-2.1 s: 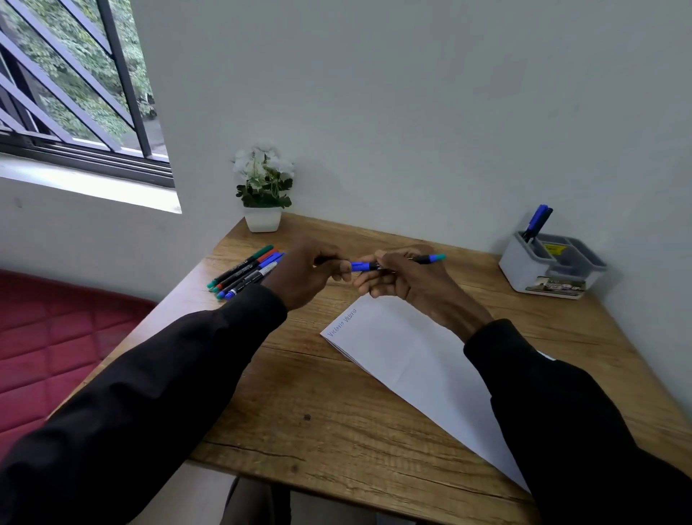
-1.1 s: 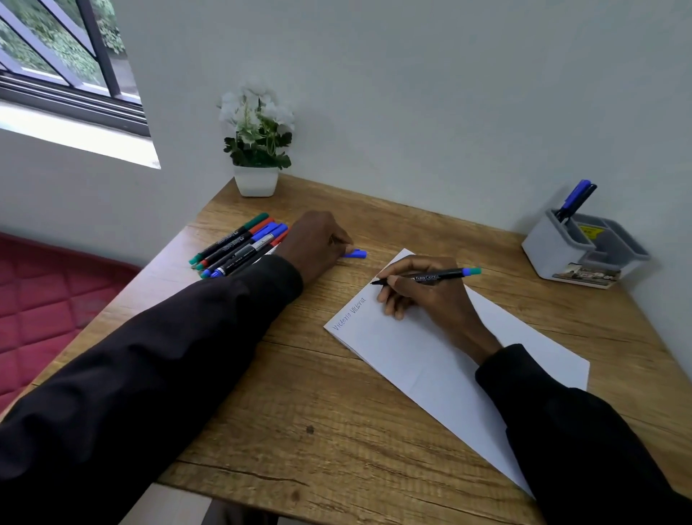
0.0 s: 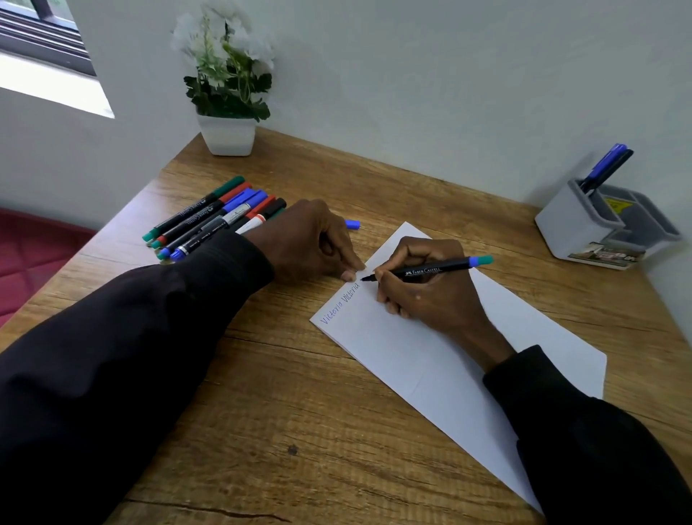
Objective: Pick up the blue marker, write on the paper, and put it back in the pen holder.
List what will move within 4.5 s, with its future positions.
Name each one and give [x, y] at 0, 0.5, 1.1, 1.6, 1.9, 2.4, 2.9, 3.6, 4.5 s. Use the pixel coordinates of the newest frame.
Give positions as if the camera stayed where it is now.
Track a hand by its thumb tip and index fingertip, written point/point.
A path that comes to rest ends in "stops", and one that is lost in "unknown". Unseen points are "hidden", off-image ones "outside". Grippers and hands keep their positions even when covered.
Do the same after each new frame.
right hand: [381, 270]/[381, 278] [379, 271]/[382, 280] [384, 268]/[389, 279] [382, 264]/[385, 277] [385, 266]/[389, 278] [387, 267]/[393, 279] [388, 265]/[392, 276] [389, 258]/[392, 271] [393, 259]/[392, 269]

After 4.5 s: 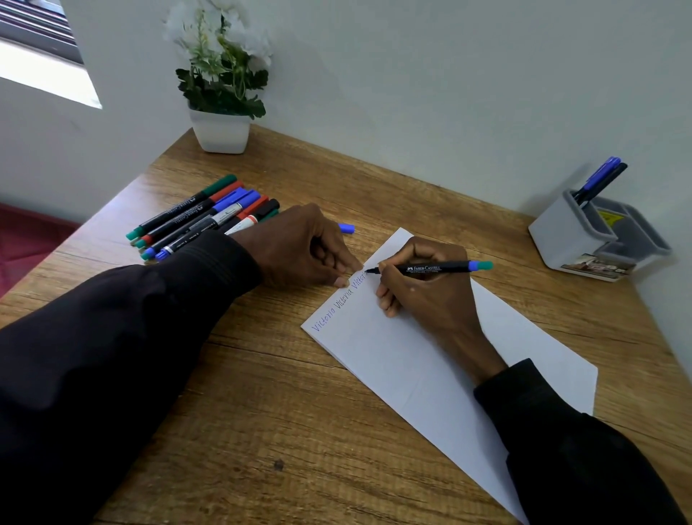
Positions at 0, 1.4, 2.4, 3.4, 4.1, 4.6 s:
blue marker with black barrel: [429, 268] [478, 255] [491, 287] [672, 188] [607, 198] [604, 200]
blue marker cap: [346, 228] [361, 232] [422, 257] outside [625, 181] [618, 183]
left hand: [346, 280]/[363, 263] [352, 230]/[361, 229] [421, 263]/[436, 254] [500, 221]/[504, 205] [427, 218]/[437, 201] [360, 207]/[367, 191]
right hand: [388, 265]/[387, 276] [470, 247]/[457, 241] [501, 283]/[490, 279] [658, 192]/outside [605, 201]/[638, 165] [558, 195]/[557, 186]

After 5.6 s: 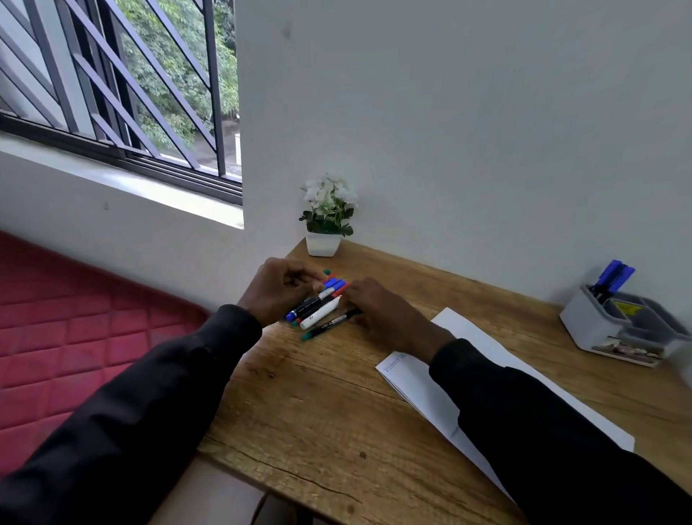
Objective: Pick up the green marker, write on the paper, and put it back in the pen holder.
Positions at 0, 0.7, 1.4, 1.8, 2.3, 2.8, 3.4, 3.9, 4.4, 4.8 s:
green marker with black barrel: [333, 323] [485, 290] [501, 298] [487, 312] [474, 320] [469, 317] stops
green marker cap: [354, 313] [429, 298] [421, 300] [409, 309] stops
left hand: [320, 288]/[323, 278] [426, 310]/[428, 301] [418, 303]/[417, 301] [410, 307]/[408, 299] [416, 329]/[426, 323] stops
right hand: [354, 315]/[342, 307] [441, 300]/[450, 297] [469, 290]/[442, 293] [447, 318]/[444, 322] [440, 327]/[441, 329] stops

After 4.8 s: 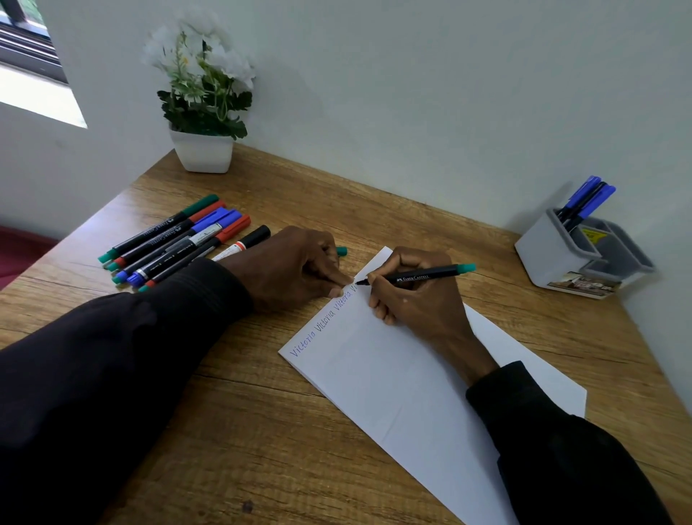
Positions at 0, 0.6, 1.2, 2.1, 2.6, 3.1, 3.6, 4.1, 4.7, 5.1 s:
green marker with black barrel: [416, 275] [421, 274] [420, 272] [421, 271] [423, 270] [437, 262] [444, 250] [463, 266] [494, 295] [492, 294]
green marker cap: [342, 251] [342, 251] [342, 251] [342, 251] [342, 251] [335, 253] [331, 246] [342, 236] [398, 270] [466, 243]
left hand: [346, 290]/[349, 281] [345, 289]/[349, 282] [347, 289]/[357, 288] [346, 287]/[351, 288] [345, 288]/[347, 285] [333, 262]/[347, 243] [323, 250]/[330, 233] [330, 248]/[340, 229] [376, 277]/[386, 259] [462, 246]/[466, 217]
right hand: [377, 275]/[376, 286] [380, 277]/[380, 288] [380, 272]/[379, 283] [383, 270]/[381, 280] [386, 273]/[382, 282] [392, 260]/[391, 266] [420, 239]/[391, 239] [454, 251]/[427, 241] [462, 279]/[453, 273] [467, 297]/[479, 290]

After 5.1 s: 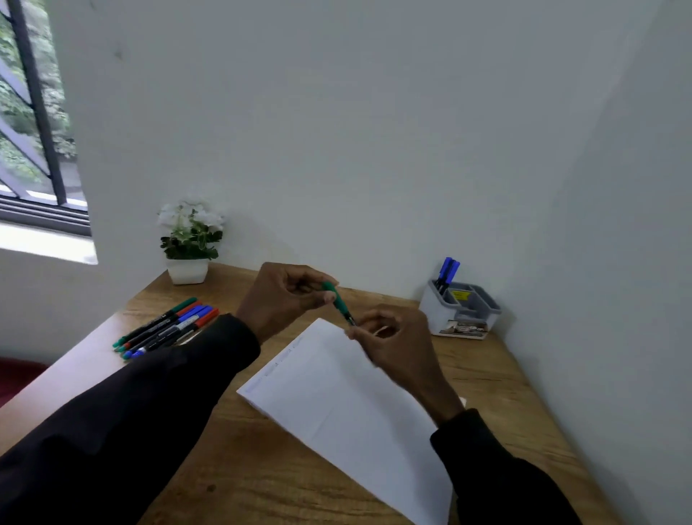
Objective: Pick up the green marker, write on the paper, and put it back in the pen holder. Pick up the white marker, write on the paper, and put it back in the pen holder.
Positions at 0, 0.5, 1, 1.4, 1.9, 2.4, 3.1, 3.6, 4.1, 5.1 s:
green marker with black barrel: [353, 323] [457, 280] [451, 288] stops
green marker cap: [336, 298] [475, 257] [460, 271] stops
white marker: [188, 337] [188, 337] [188, 337] [188, 337] [188, 337] [190, 344] [250, 320] [316, 280] [331, 291] [347, 303]
black marker cap: [224, 322] [224, 322] [224, 322] [224, 322] [224, 322] [224, 321] [287, 316] [275, 301] [290, 302] hidden
left hand: [331, 299]/[332, 284] [340, 291]/[341, 285] [276, 290]/[278, 283] [221, 295]/[228, 286] [180, 304]/[185, 293] [170, 305]/[175, 296] [198, 302]/[200, 293] [261, 316]/[271, 299] [283, 304]/[290, 297] [273, 307]/[275, 304]
right hand: [346, 329]/[351, 324] [458, 276]/[481, 242] [455, 284]/[461, 261] [462, 281]/[465, 262] [302, 312]/[301, 310] [227, 324]/[207, 314] [277, 324]/[263, 314] [280, 294]/[291, 292] [302, 290]/[296, 303] [320, 307]/[318, 315]

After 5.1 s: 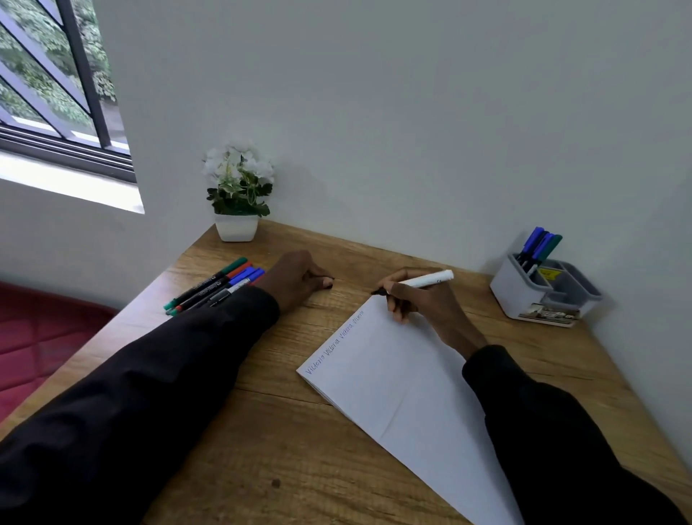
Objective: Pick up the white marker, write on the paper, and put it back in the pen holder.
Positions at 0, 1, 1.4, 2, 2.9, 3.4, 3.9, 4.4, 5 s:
white marker: [419, 281] [409, 296] [407, 297] [408, 296] [412, 294] stops
left hand: [330, 278]/[331, 274] [360, 321]/[364, 299] [358, 323]/[367, 301] [360, 324]/[366, 297] [359, 327]/[365, 302] [359, 327]/[367, 306] [360, 327]/[368, 306] [360, 327]/[368, 303] [360, 326]/[364, 300]
right hand: [385, 283]/[382, 291] [381, 300]/[384, 306] [379, 302]/[381, 307] [382, 303]/[384, 309] [384, 297]/[387, 306] [386, 295]/[391, 306] stops

